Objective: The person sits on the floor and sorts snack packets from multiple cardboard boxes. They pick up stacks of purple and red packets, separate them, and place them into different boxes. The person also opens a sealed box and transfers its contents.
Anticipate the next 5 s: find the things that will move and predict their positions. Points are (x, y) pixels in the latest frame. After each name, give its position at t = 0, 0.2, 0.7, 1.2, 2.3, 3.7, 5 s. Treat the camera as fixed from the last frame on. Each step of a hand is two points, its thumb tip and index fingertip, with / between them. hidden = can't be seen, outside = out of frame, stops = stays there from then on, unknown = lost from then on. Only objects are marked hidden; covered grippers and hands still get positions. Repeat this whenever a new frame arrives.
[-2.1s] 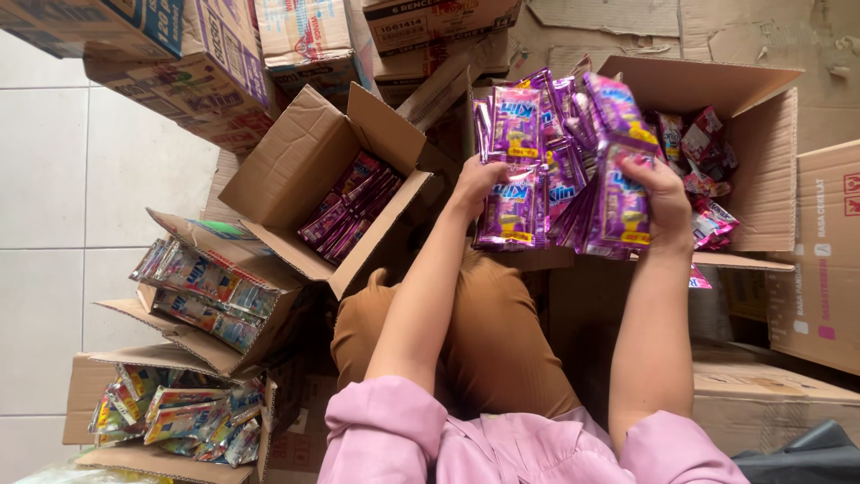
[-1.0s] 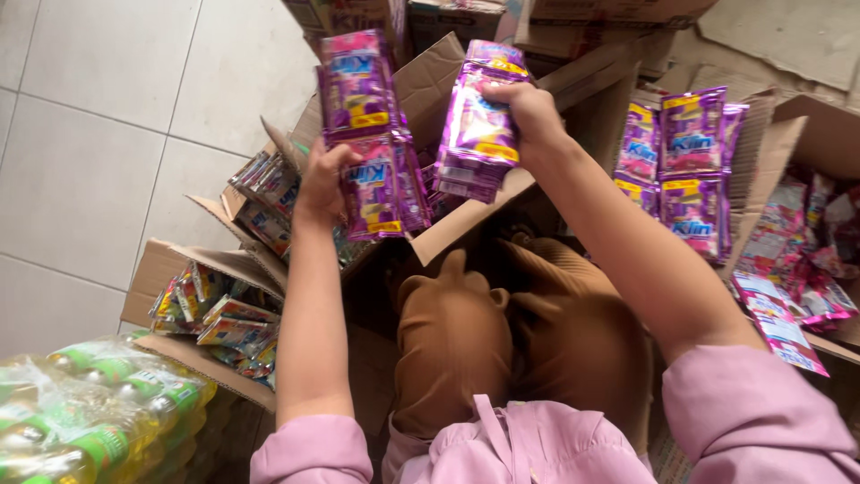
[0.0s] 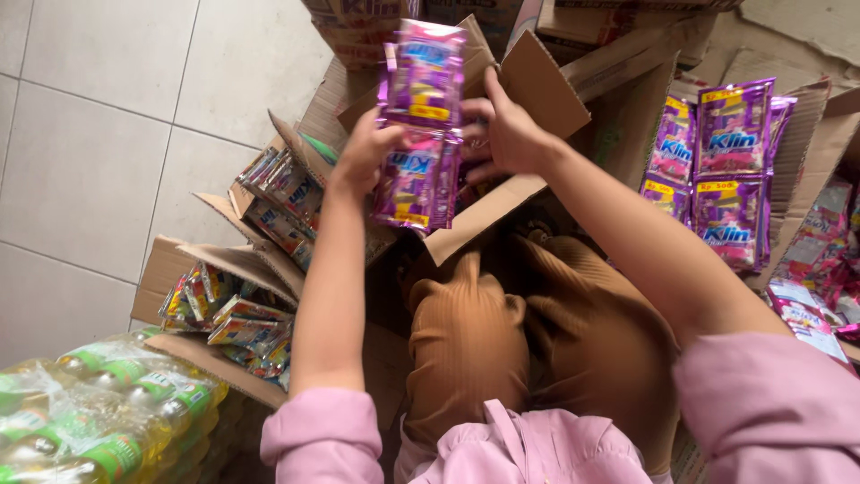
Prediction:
stack of purple Klin sachets: (421, 128) (461, 147) (481, 175) (482, 181) (482, 181) hidden hidden
stack of purple Klin sachets: (447, 131) (446, 137) (445, 150) (445, 150) (445, 150) hidden hidden
stack of purple Klin sachets: (731, 175) (731, 175) (731, 175) (731, 175) (735, 183) (486, 170) (456, 168)
left hand: (411, 130)/(414, 120) (456, 141)/(466, 134) (459, 209)/(470, 192) (520, 178)/(512, 176) (721, 224)/(705, 188) (492, 162)/(458, 143) (526, 166)/(512, 148)
right hand: (491, 71)/(453, 114) (508, 122)/(482, 159) (518, 153)/(516, 156) (538, 162)/(533, 161) (710, 197)/(790, 184) (493, 127)/(481, 134) (546, 150)/(539, 148)

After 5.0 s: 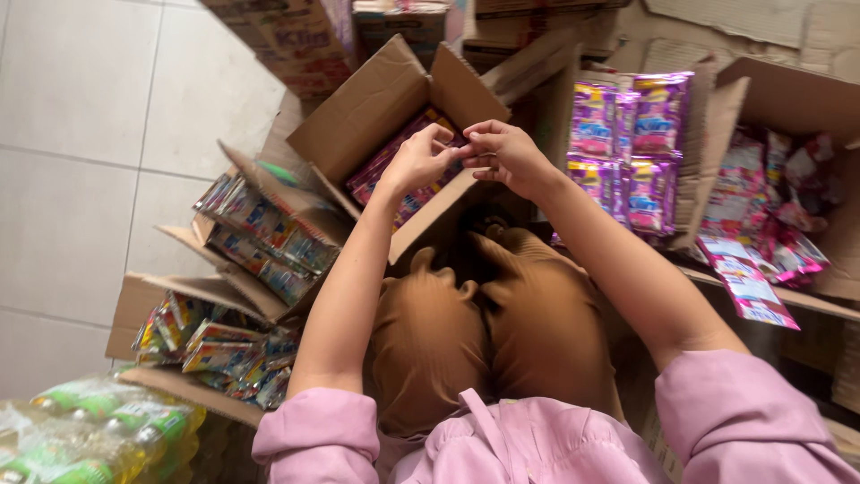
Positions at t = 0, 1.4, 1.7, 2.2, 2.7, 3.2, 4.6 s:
stack of purple Klin sachets: (593, 155) (593, 155) (589, 159) (629, 170) (599, 118) (582, 168) (569, 171)
left hand: (459, 151)/(447, 138) (572, 206)/(559, 177) (571, 202)/(561, 173) (577, 118)/(565, 133) (551, 90)/(600, 112) (585, 149)/(584, 158) (563, 161)/(563, 170)
right hand: (474, 134)/(469, 134) (567, 169)/(630, 159) (574, 174)/(601, 160) (660, 143)/(646, 139) (631, 98)/(615, 89) (650, 131)/(630, 140) (613, 164)/(653, 151)

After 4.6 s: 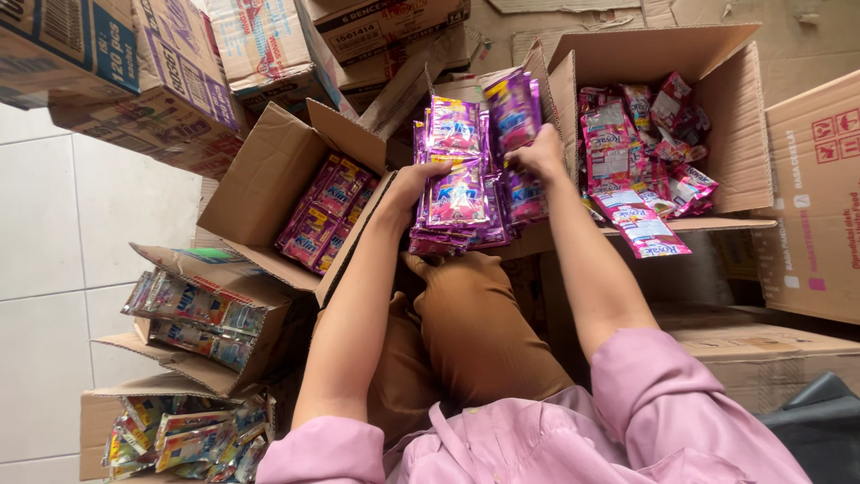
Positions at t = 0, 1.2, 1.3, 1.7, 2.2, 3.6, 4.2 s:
stack of purple Klin sachets: (454, 171) (438, 127) (408, 138) (310, 175) (334, 213) stops
left hand: (448, 164)/(456, 171) (377, 116)/(419, 134) (373, 153)/(392, 150) (320, 234)/(299, 178) (308, 247)/(312, 207) (450, 156)/(438, 138) (490, 166)/(450, 142)
right hand: (499, 152)/(530, 130) (433, 118)/(431, 111) (401, 126)/(402, 122) (311, 144)/(311, 144) (343, 191)/(349, 201) (468, 140)/(474, 128) (523, 170)/(555, 174)

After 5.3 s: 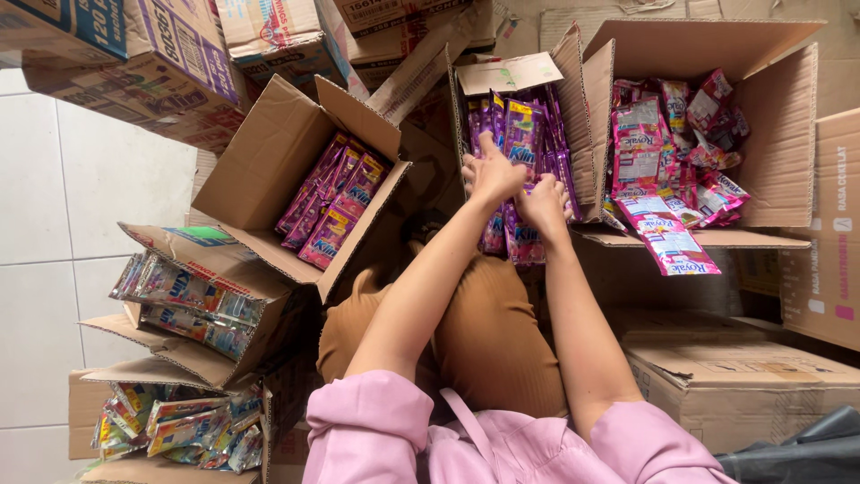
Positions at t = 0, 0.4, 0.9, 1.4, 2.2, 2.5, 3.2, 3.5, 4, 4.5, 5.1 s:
thick stack of purple Klin sachets: (513, 172) (514, 177) (518, 173) (493, 141) (258, 176) (287, 180) (340, 182) (360, 171) (388, 165) (375, 177) (221, 181)
strip of purple Klin sachets: hidden hidden hidden hidden (426, 175) (438, 175) (472, 181) (494, 173) (479, 160) (479, 158) (326, 143)
left hand: (526, 169)/(478, 125) (538, 178)/(493, 146) (548, 170)/(496, 138) (506, 103)/(470, 88) (272, 133)/(281, 123) (302, 180)/(289, 138) (336, 175)/(353, 164) (351, 164)/(370, 151) (381, 160)/(395, 150) (364, 167)/(381, 157) (224, 161)/(218, 124)
right hand: (504, 176)/(546, 168) (510, 174)/(517, 187) (517, 160)/(512, 161) (503, 133)/(516, 108) (276, 173)/(321, 144) (313, 194)/(340, 152) (520, 214)/(506, 152) (502, 167)/(519, 151) (484, 153)/(488, 167) (490, 138)/(485, 116) (311, 163)/(325, 137)

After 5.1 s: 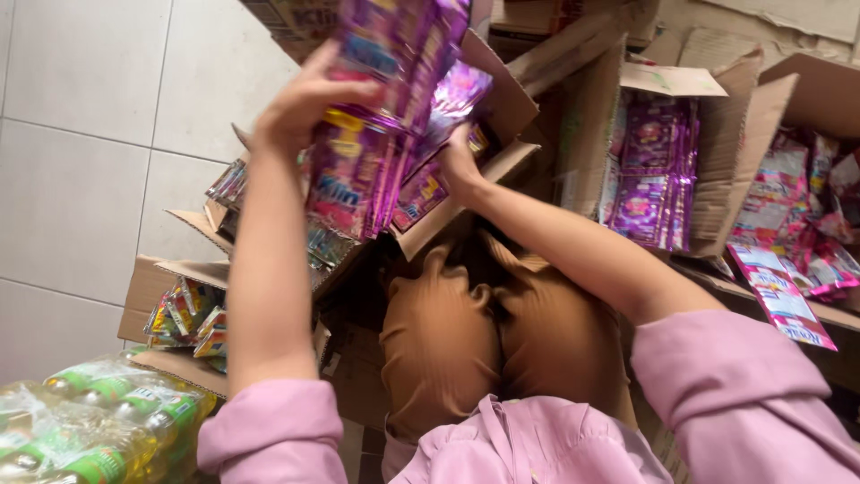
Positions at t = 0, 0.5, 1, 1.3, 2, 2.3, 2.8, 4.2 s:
thick stack of purple Klin sachets: (376, 114) (423, 144) (429, 146) (430, 156) (430, 158) (428, 164) (431, 153) (424, 181)
left hand: (371, 94)/(369, 55) (437, 173)/(420, 127) (421, 171)/(409, 117) (426, 170)/(415, 119) (439, 195)/(406, 146) (440, 182)/(412, 158) (434, 209)/(406, 144) (652, 164)/(614, 146)
right hand: (433, 121)/(452, 98) (432, 175)/(426, 158) (436, 169)/(434, 153) (465, 149)/(462, 128) (462, 176)/(438, 143) (441, 150)/(420, 120) (466, 176)/(446, 151) (634, 165)/(682, 160)

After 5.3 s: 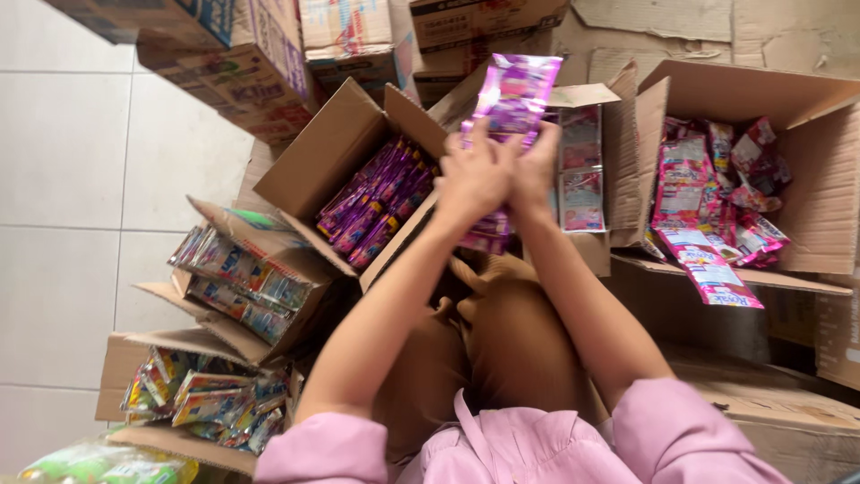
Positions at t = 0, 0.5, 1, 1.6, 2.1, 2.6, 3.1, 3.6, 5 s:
thick stack of purple Klin sachets: (376, 202) (376, 202) (376, 202) (376, 202) (376, 202) (219, 226) (151, 382) hidden hidden
stack of shiny purple sachets: (504, 141) (348, 167) (327, 171) (308, 175) (308, 175) (43, 266) (66, 475) hidden hidden
open cardboard box of purple sachets: (360, 186) (360, 186) (360, 186) (360, 183) (343, 167) (161, 236) (96, 448) (142, 449) (139, 336)
left hand: (518, 139)/(478, 118) (298, 109)/(303, 97) (367, 195)/(342, 174) (334, 219)/(313, 229) (280, 205)/(289, 232) (54, 346)/(111, 381) outside/(269, 476) outside/(214, 479) outside
right hand: (490, 139)/(525, 126) (367, 137)/(392, 140) (380, 171)/(384, 162) (434, 145)/(448, 132) (427, 97)/(436, 100) unknown

